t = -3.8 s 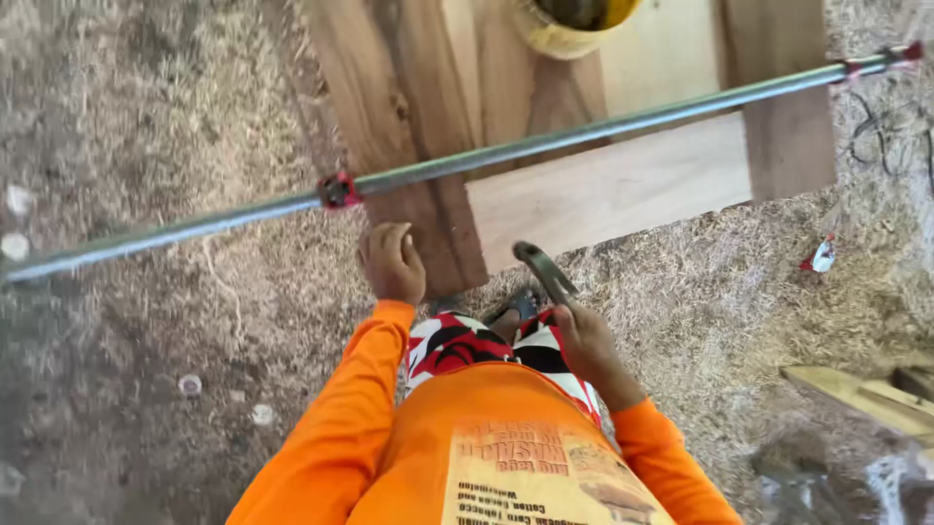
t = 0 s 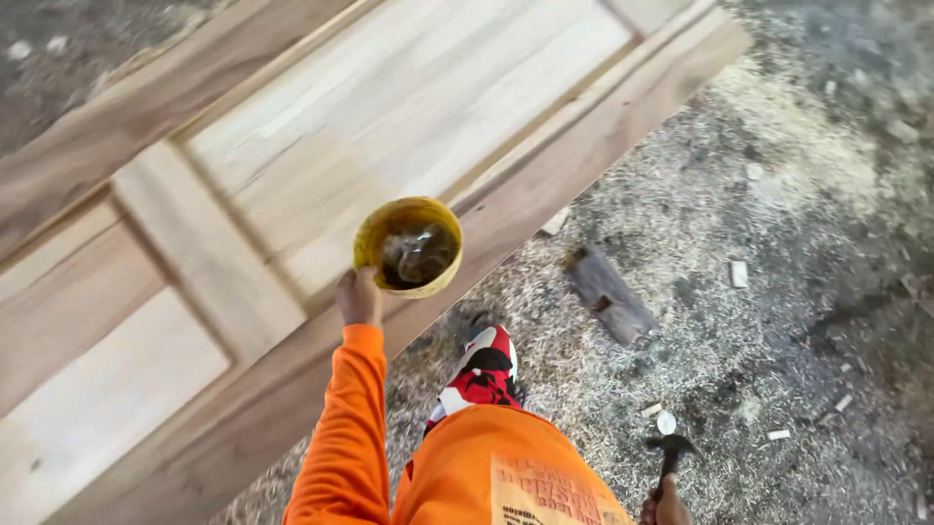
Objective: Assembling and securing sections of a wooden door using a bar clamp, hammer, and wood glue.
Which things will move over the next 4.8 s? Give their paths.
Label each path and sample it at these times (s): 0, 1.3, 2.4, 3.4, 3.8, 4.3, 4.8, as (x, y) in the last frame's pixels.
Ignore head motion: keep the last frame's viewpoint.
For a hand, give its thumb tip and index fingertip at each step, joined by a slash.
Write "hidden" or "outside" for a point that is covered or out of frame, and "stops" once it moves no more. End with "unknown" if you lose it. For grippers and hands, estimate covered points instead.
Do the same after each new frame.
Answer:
claw hammer: (668, 467) (748, 100) (496, 302) (223, 430) stops
yellow plastic container: (410, 248) (458, 42) (458, 42) hidden hidden hidden hidden
left hand: (371, 263)/(374, 266) (432, 163)/(426, 162) (315, 414)/(268, 417) outside outside outside outside
right hand: (677, 465)/(653, 485) (753, 82)/(748, 95) (508, 331)/(517, 313) outside outside outside outside

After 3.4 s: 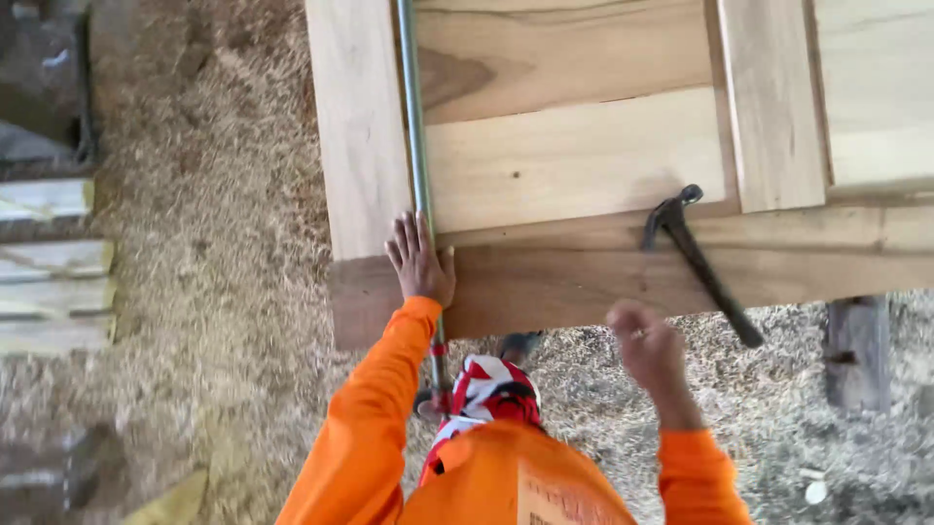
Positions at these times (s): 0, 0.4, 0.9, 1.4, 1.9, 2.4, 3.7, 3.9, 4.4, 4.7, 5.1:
metal bar clamp with red jaws: (410, 95) (410, 95) (410, 95) (410, 95) (410, 95) (410, 95) (410, 95) (410, 95) (425, 95) (436, 75) (474, 69)
left hand: (451, 254)/(416, 219) (457, 253)/(420, 218) (487, 289)/(495, 252) (488, 290)/(499, 256) (489, 281)/(500, 256) (491, 283)/(504, 257) (489, 285)/(501, 262) (490, 285)/(503, 262) (487, 277)/(490, 244) (467, 188)/(470, 195) (533, 137)/(538, 156)
right hand: (613, 320)/(616, 315) (474, 408)/(462, 414) (508, 422)/(488, 433) (500, 442)/(479, 435) (463, 404)/(446, 417) (442, 412)/(447, 417) (494, 450)/(463, 400) (522, 484)/(492, 445) (463, 410)/(458, 405) (518, 423)/(529, 406) (658, 379)/(681, 377)

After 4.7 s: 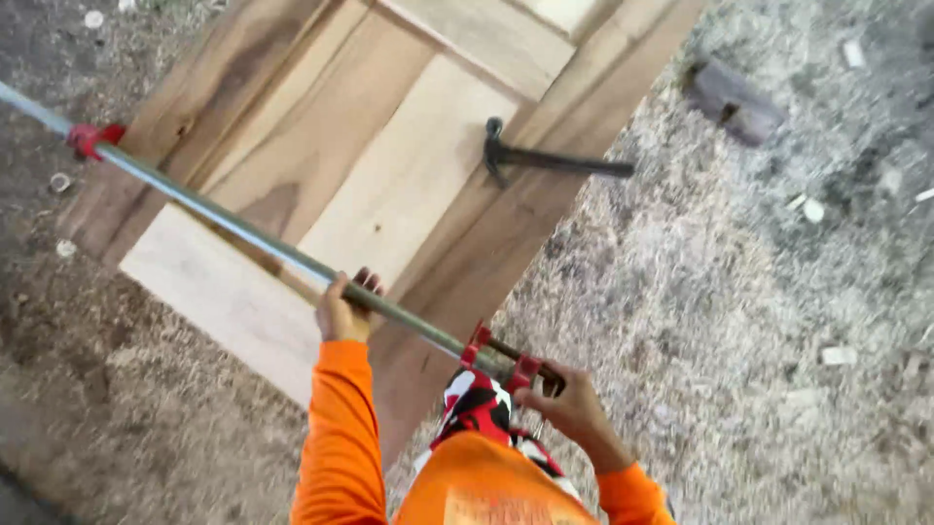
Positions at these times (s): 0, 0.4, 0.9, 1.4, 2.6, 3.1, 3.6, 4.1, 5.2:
metal bar clamp with red jaws: (248, 230) (264, 212) (355, 29) outside outside outside outside outside outside
left hand: (342, 280)/(348, 282) (350, 205)/(365, 213) outside outside outside outside outside outside outside
right hand: (521, 399)/(523, 379) (565, 276)/(581, 258) (713, 115)/(720, 94) outside outside outside outside outside outside

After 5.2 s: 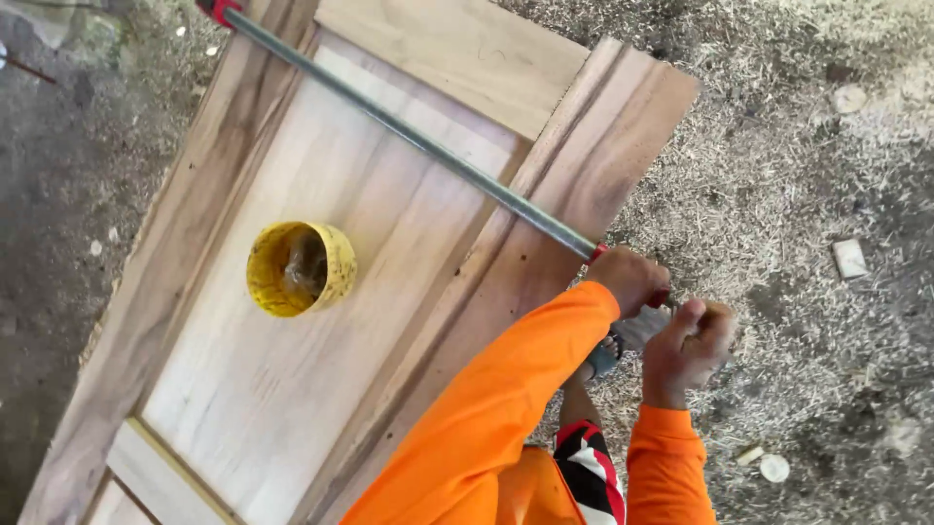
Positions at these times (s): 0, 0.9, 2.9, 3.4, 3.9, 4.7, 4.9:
claw hammer: hidden hidden outside outside outside (867, 353) outside
left hand: (649, 291)/(652, 288) (647, 281)/(653, 268) (330, 477)/(299, 510) outside outside (499, 252)/(451, 222) (499, 241)/(443, 214)
right hand: (688, 302)/(681, 322) (690, 228)/(675, 242) unknown

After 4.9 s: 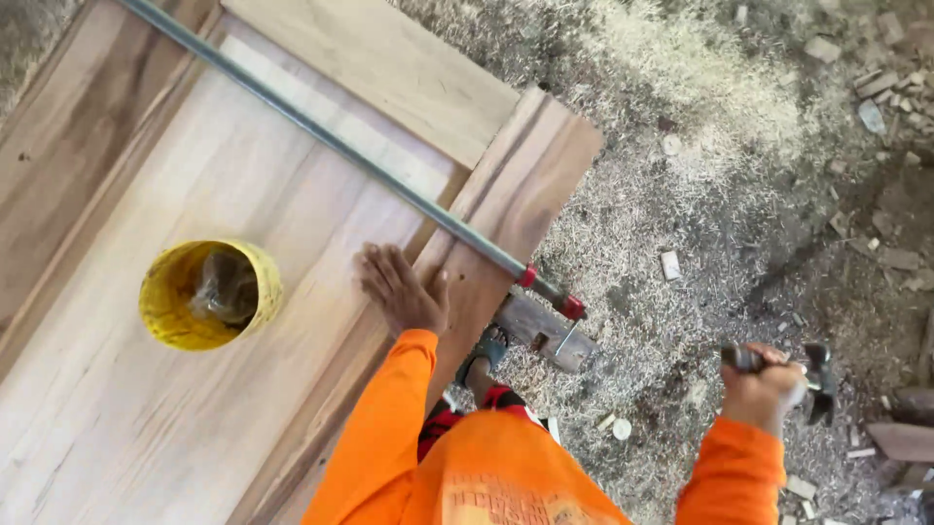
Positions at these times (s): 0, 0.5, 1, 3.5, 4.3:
claw hammer: (788, 373) (660, 250) (634, 250) outside outside
left hand: (444, 266)/(389, 240) (443, 261)/(387, 234) (298, 270)/(280, 262) (333, 270)/(341, 275) (359, 262)/(355, 274)
right hand: (751, 325)/(738, 320) (660, 242)/(646, 253) (641, 247)/(633, 268) outside outside

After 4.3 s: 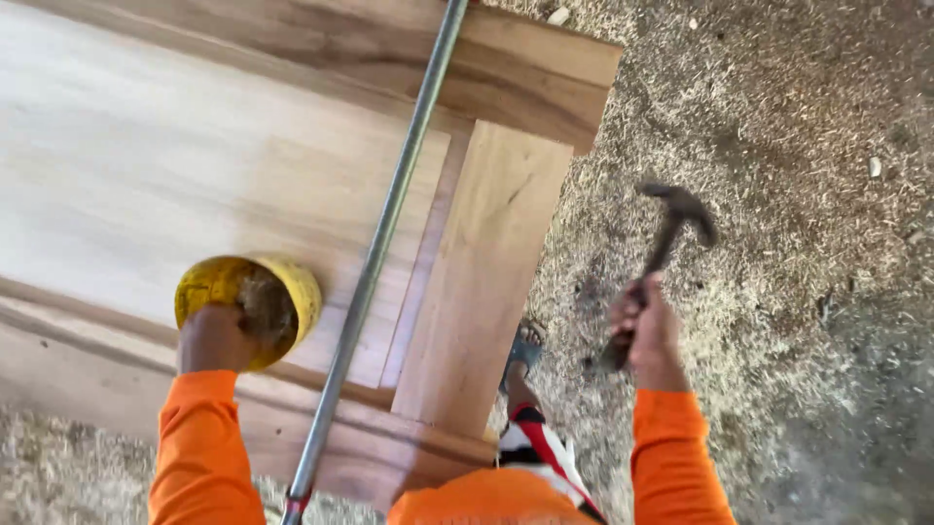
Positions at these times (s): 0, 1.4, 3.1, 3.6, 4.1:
claw hammer: (657, 258) (582, 458) (480, 486) outside outside
left hand: (259, 318)/(248, 315) (366, 435)/(367, 426) unknown
right hand: (659, 271)/(634, 293) (593, 436)/(579, 455) (463, 524)/outside outside outside

